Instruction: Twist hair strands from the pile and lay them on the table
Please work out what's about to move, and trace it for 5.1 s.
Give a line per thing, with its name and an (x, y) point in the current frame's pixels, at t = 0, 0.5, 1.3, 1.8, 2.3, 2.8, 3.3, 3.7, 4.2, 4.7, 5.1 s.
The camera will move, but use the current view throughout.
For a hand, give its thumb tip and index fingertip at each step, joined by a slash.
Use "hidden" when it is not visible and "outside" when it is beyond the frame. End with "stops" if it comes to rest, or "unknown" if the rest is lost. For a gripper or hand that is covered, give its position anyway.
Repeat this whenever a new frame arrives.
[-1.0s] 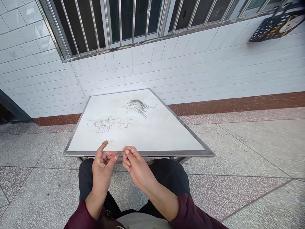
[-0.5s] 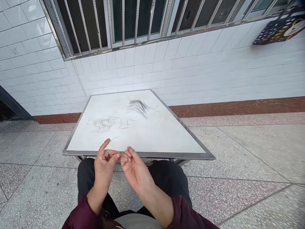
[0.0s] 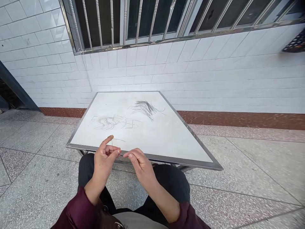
thin hair strand: (121, 155) (125, 157) (124, 155) (121, 157) (120, 159) (122, 160) (126, 159) (129, 165) (132, 169) (130, 166) (128, 163)
left hand: (120, 149)/(113, 136) (120, 154)/(112, 138) (122, 154)/(113, 139) (119, 152)/(111, 140) (118, 155)/(110, 141) (124, 161)/(115, 145) (126, 164)/(121, 152) (132, 171)/(124, 156) (139, 179)/(130, 161) (137, 179)/(130, 162) (128, 170)/(121, 155)
right hand: (130, 153)/(125, 158) (131, 151)/(128, 153) (130, 154)/(126, 155) (128, 154)/(124, 160) (126, 157)/(121, 162) (123, 156)/(120, 151) (130, 146)/(128, 151) (130, 146)/(127, 153) (130, 147)/(130, 154) (130, 150)/(131, 158) (131, 151)/(132, 157)

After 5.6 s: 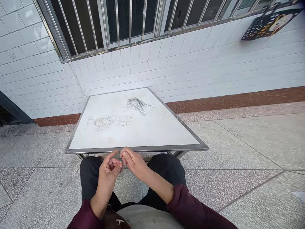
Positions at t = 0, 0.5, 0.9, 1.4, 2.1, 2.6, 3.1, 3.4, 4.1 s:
thin hair strand: (121, 160) (117, 160) (117, 158) (118, 160) (118, 159) (122, 155) (140, 129) (138, 125) (121, 124)
left hand: (123, 163)/(118, 152) (118, 157)/(114, 148) (116, 156)/(111, 146) (115, 158)/(110, 149) (108, 155)/(103, 146) (105, 148)/(101, 141) (92, 163)/(92, 158) (93, 163)/(92, 158) (92, 140)/(89, 136)
right hand: (122, 151)/(122, 159) (119, 155)/(118, 162) (119, 154)/(119, 158) (122, 150)/(120, 158) (123, 154)/(121, 158) (124, 154)/(123, 156) (144, 128)/(142, 129) (142, 124)/(140, 125) (146, 120)/(143, 120)

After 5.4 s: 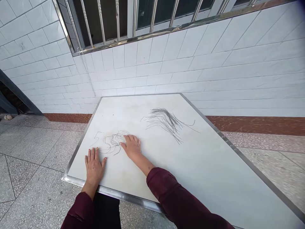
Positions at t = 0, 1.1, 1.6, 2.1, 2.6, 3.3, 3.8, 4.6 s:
thin hair strand: hidden hidden hidden (172, 125) (158, 169) outside outside outside
left hand: (105, 157)/(97, 148) (101, 156)/(96, 149) (101, 156)/(97, 149) (102, 156)/(97, 149) (121, 175)/(119, 165) outside/(132, 212) outside/(133, 210) outside
right hand: (123, 141)/(124, 136) (172, 133)/(169, 131) (174, 132)/(172, 134) (174, 132)/(170, 131) (174, 192)/(166, 188) outside outside outside

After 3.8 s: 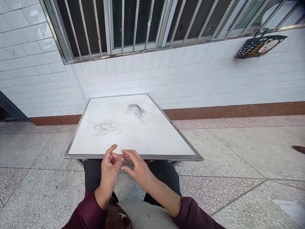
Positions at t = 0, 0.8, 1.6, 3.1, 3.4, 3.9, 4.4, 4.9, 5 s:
thin hair strand: (121, 156) (123, 159) (119, 160) (126, 163) (127, 165) (125, 165) (126, 165) (128, 163) (128, 163)
left hand: (123, 156)/(115, 145) (117, 160)/(116, 152) (116, 161)/(116, 152) (123, 164)/(124, 151) (123, 168)/(130, 159) (117, 167)/(120, 153) (122, 167)/(125, 153) (124, 168)/(127, 153) (125, 169)/(127, 153)
right hand: (123, 164)/(122, 152) (132, 157)/(127, 158) (123, 171)/(122, 171) (134, 159)/(128, 162) (133, 161)/(130, 166) (132, 162)/(130, 164) (131, 163)/(130, 166) (134, 161)/(132, 164) (133, 160)/(132, 164)

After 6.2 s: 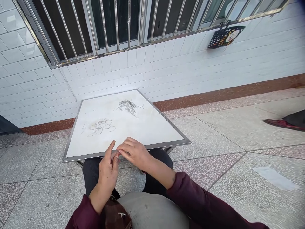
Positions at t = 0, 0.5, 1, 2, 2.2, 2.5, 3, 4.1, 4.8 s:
thin hair strand: (117, 152) (119, 153) (121, 148) (121, 149) (121, 148) (119, 142) (110, 142) (110, 143) (111, 146)
left hand: (116, 155)/(113, 142) (119, 156)/(116, 143) (122, 152)/(118, 142) (127, 150)/(121, 139) (126, 151)/(120, 139) (119, 149)/(114, 138) (111, 147)/(106, 138) stops
right hand: (120, 149)/(118, 151) (122, 148)/(119, 150) (126, 144)/(123, 145) (124, 147)/(123, 148) (122, 148)/(122, 149) (131, 141)/(127, 140) (117, 160)/(115, 158) (116, 162)/(116, 161) (118, 162)/(116, 163)

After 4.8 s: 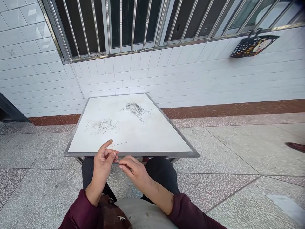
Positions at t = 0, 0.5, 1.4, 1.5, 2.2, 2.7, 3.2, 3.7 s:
thin hair strand: (115, 147) (116, 148) (116, 145) (117, 146) (118, 146) (119, 146) (120, 142) (121, 142)
left hand: (117, 151)/(112, 141) (117, 152)/(112, 142) (117, 151)/(112, 141) (118, 152)/(113, 142) (119, 152)/(114, 142) (119, 152)/(115, 142) (121, 150)/(117, 140) (122, 148)/(119, 139)
right hand: (121, 165)/(118, 165) (123, 166)/(120, 166) (131, 158)/(129, 153) (131, 157)/(128, 155) (133, 155)/(129, 155) (134, 152)/(129, 153) (135, 149)/(132, 150) (132, 147)/(132, 150)

